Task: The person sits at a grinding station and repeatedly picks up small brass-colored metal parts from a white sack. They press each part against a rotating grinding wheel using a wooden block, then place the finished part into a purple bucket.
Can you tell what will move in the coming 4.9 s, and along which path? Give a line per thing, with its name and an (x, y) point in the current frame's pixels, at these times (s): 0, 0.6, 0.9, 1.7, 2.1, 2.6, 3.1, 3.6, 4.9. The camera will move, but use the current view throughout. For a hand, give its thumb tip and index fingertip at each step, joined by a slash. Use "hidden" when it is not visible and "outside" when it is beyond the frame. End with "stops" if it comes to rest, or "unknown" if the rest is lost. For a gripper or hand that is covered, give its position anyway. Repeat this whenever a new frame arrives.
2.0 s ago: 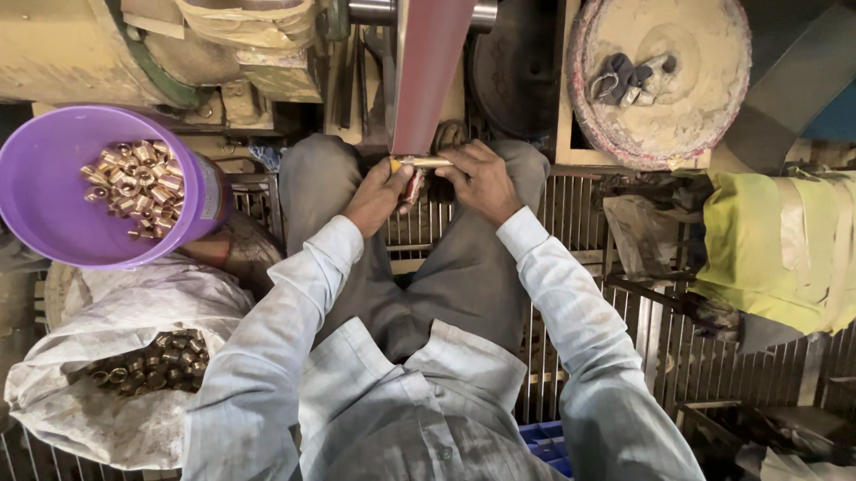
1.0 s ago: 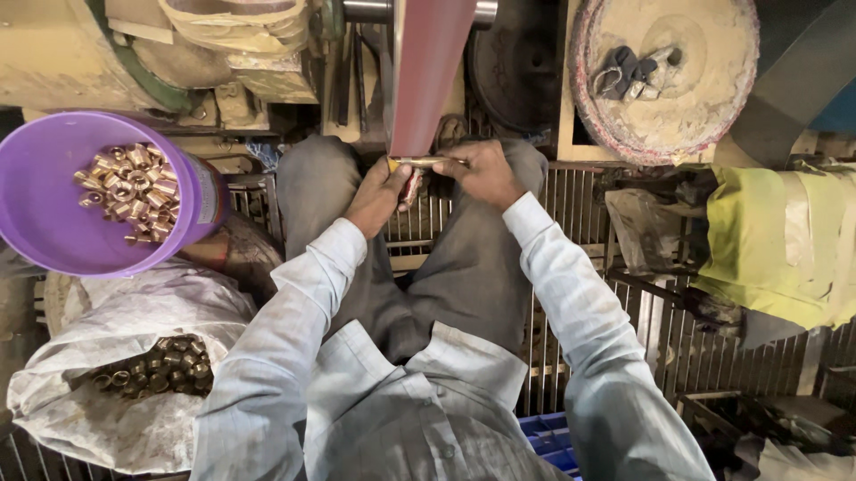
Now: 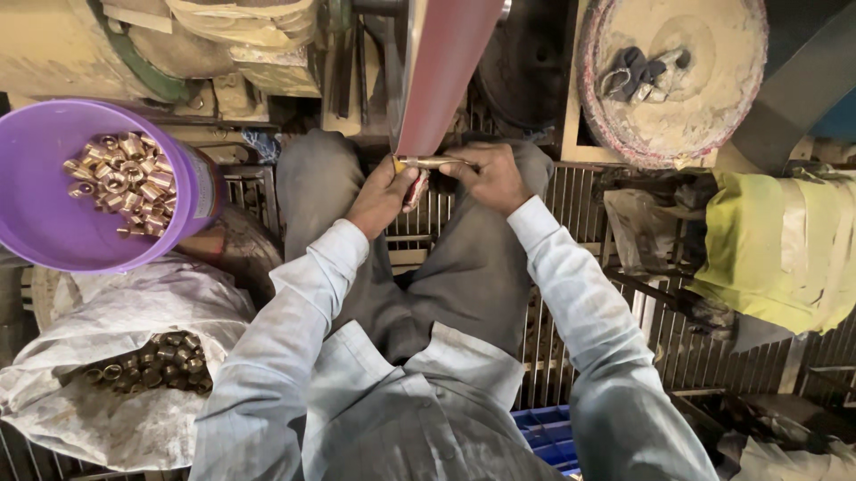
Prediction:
brass-colored holding rod: (440, 162) (440, 165) (447, 168) (440, 167) (441, 165) (442, 162) (438, 164) (438, 164) (438, 331)
yellow and red padded block: (408, 179) (414, 182) (412, 185) (409, 181) (409, 180) (408, 179) (409, 180) (411, 181) (389, 323)
small brass fitting: (412, 162) (418, 166) (415, 166) (414, 166) (413, 162) (412, 161) (414, 163) (412, 163) (405, 328)
left hand: (416, 169)/(422, 170) (419, 172)/(426, 171) (422, 173)/(429, 170) (415, 176)/(425, 167) (414, 172)/(422, 167) (414, 171)/(423, 167) (414, 171)/(423, 167) (414, 171)/(423, 168) (404, 353)/(412, 304)
right hand: (444, 168)/(444, 154) (450, 159)/(453, 175) (447, 157)/(451, 180) (447, 176)/(450, 158) (443, 174)/(445, 154) (444, 169)/(445, 157) (444, 165)/(443, 162) (445, 156)/(454, 174) (440, 344)/(447, 316)

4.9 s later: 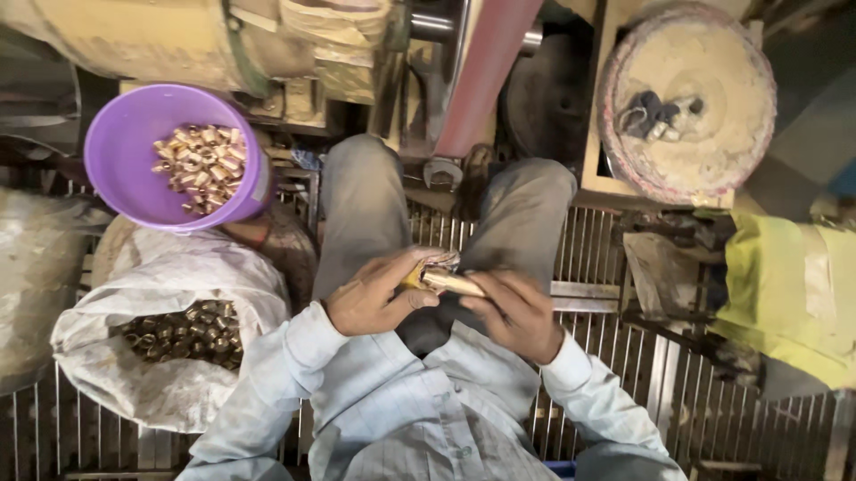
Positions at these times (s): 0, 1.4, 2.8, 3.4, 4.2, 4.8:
brass-colored holding rod: (465, 287) (342, 308) (392, 277) (390, 279) (386, 306) (388, 308)
yellow and red padded block: (423, 269) (342, 290) hidden hidden (176, 332) (334, 324)
small brass fitting: (436, 278) (334, 301) hidden hidden hidden hidden
left hand: (434, 296)/(445, 254) (327, 271)/(352, 288) (188, 328)/(203, 322) (248, 296)/(217, 296) (195, 318)/(201, 303) (352, 311)/(364, 292)
right hand: (466, 300)/(475, 273) (347, 319)/(348, 310) (401, 288)/(404, 294) (399, 292)/(404, 294) (384, 316)/(388, 298) (393, 323)/(398, 301)

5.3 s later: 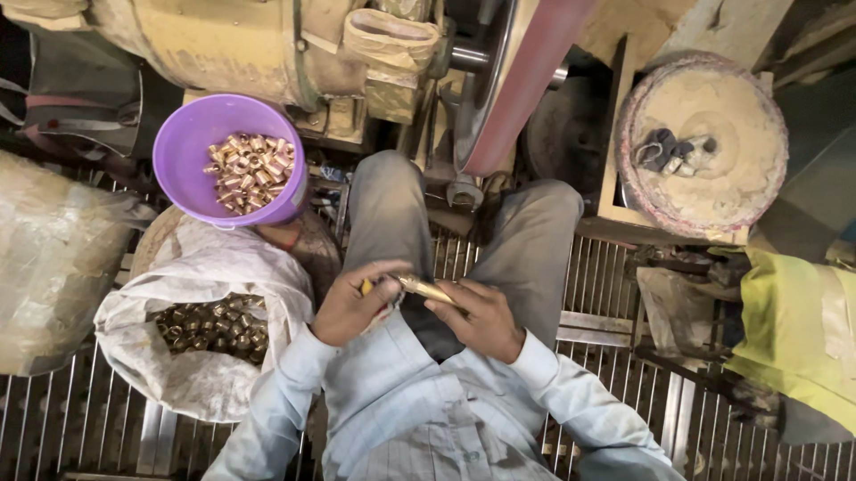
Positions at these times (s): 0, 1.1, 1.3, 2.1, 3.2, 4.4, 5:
brass-colored holding rod: (436, 294) (449, 290) (447, 289) (499, 294) (501, 181) (493, 173) (499, 173)
yellow and red padded block: (376, 293) hidden hidden (385, 269) (468, 195) (463, 187) (466, 186)
small brass fitting: (409, 282) (430, 284) (428, 281) (468, 279) (477, 180) (469, 170) (469, 170)
left hand: (398, 285)/(411, 268) (423, 263)/(423, 263) (428, 268)/(425, 261) (390, 286)/(384, 251) (475, 189)/(484, 184) (472, 178)/(478, 179) (472, 178)/(477, 180)
right hand: (430, 307)/(435, 283) (430, 294)/(431, 280) (433, 297)/(433, 280) (487, 305)/(499, 283) (504, 190)/(509, 170) (494, 181)/(498, 169) (493, 178)/(493, 168)

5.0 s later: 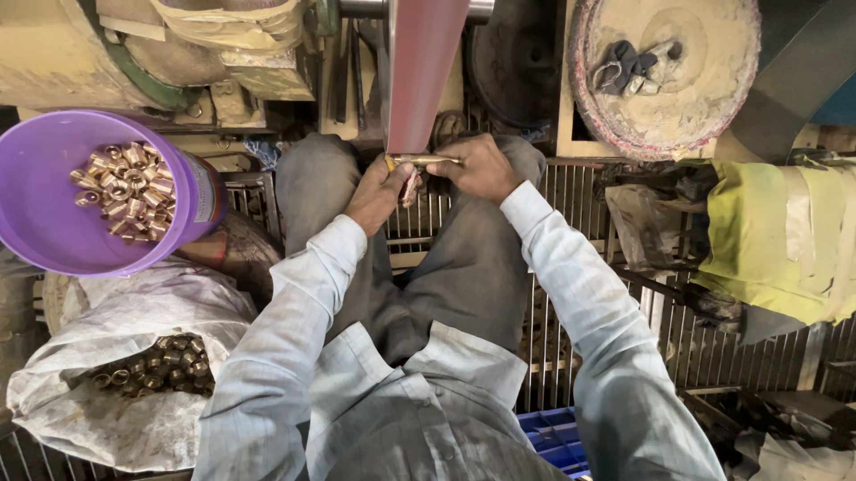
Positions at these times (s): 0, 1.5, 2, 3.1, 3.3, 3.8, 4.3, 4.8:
brass-colored holding rod: (436, 159) (426, 172) (427, 164) (425, 165) (434, 166) (445, 247) (428, 173) (426, 163)
yellow and red padded block: (403, 176) (401, 185) (400, 180) (404, 181) (402, 181) (408, 253) (401, 188) (397, 179)
small brass fitting: (403, 159) (403, 168) (401, 165) (404, 164) (402, 164) (417, 245) (402, 169) (399, 161)
left hand: (408, 166)/(414, 166) (410, 178)/(418, 170) (410, 172)/(416, 165) (412, 173)/(417, 169) (411, 170)/(418, 168) (416, 257)/(426, 223) (410, 181)/(420, 174) (409, 169)/(417, 163)
right hand: (430, 168)/(429, 152) (433, 180)/(435, 162) (431, 173)/(434, 156) (432, 163)/(440, 171) (429, 153)/(439, 176) (453, 254)/(453, 233) (437, 180)/(432, 161) (431, 172)/(433, 155)

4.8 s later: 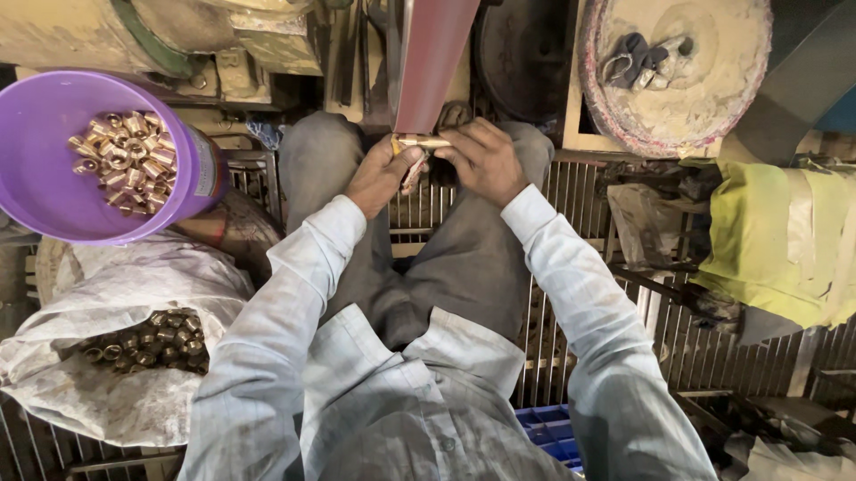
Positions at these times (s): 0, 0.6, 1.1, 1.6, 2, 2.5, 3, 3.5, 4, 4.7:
brass-colored holding rod: (436, 143) (431, 142) (441, 143) (442, 269) (439, 298) (387, 313) (313, 322) (324, 301) (349, 300) (347, 318)
yellow and red padded block: (405, 159) (405, 159) (404, 159) (398, 262) (389, 294) (349, 314) (296, 308) (114, 264) outside hidden
small brass fitting: (408, 140) (407, 140) (407, 139) (412, 262) (405, 291) (363, 304) (296, 316) hidden hidden hidden
left hand: (418, 149)/(425, 144) (418, 150)/(423, 146) (417, 148)/(423, 147) (415, 276)/(426, 243) (409, 314)/(416, 269) (350, 318)/(372, 286) (273, 291)/(306, 303) (71, 269)/(99, 250) outside (195, 330)/(194, 326)
right hand: (441, 152)/(444, 134) (441, 137)/(450, 147) (439, 127)/(443, 160) (446, 276)/(447, 249) (431, 311)/(439, 281) (399, 324)/(391, 339) (319, 328)/(337, 344) (330, 317)/(349, 308) (354, 313)/(365, 308) (352, 335)/(352, 314)

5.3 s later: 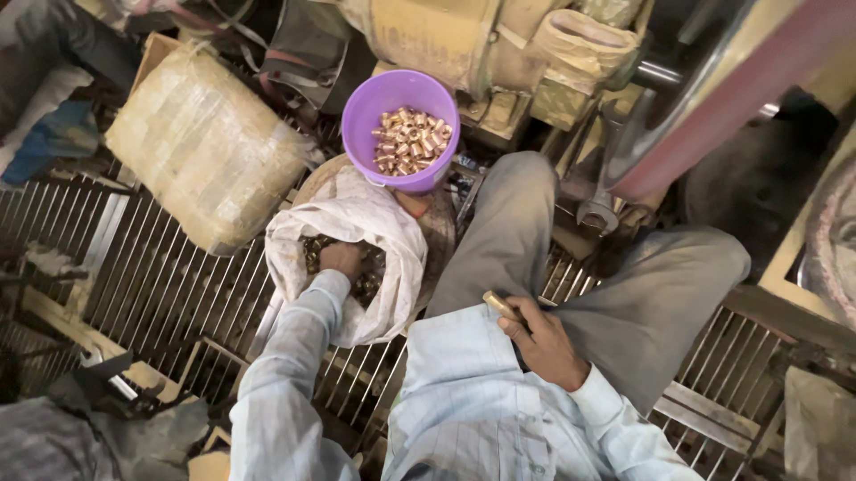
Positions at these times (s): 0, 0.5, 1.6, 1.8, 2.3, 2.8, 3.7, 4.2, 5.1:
brass-colored holding rod: (502, 307) (492, 309) (530, 347) (535, 345) (548, 364) (560, 330) (550, 316) (592, 327) (650, 250)
yellow and red padded block: hidden (379, 290) (498, 313) (500, 314) (505, 315) (517, 279) (545, 297) (549, 281) (609, 248)
small brass fitting: hidden (401, 281) (520, 337) (524, 337) (528, 337) (538, 308) (538, 306) (572, 307) (623, 239)
left hand: (372, 265)/(362, 254) (399, 295)/(399, 282) (522, 320)/(511, 320) (526, 313)/(505, 321) (534, 311)/(514, 314) (508, 256)/(513, 261) (541, 275)/(533, 296) (544, 277)/(554, 266) (616, 253)/(630, 239)
right hand: (502, 320)/(506, 301) (498, 322)/(500, 301) (524, 358)/(533, 332) (533, 360)/(543, 332) (541, 350)/(527, 358) (553, 344)/(564, 318) (539, 319)/(538, 297) (599, 339)/(581, 330) (648, 260)/(662, 246)

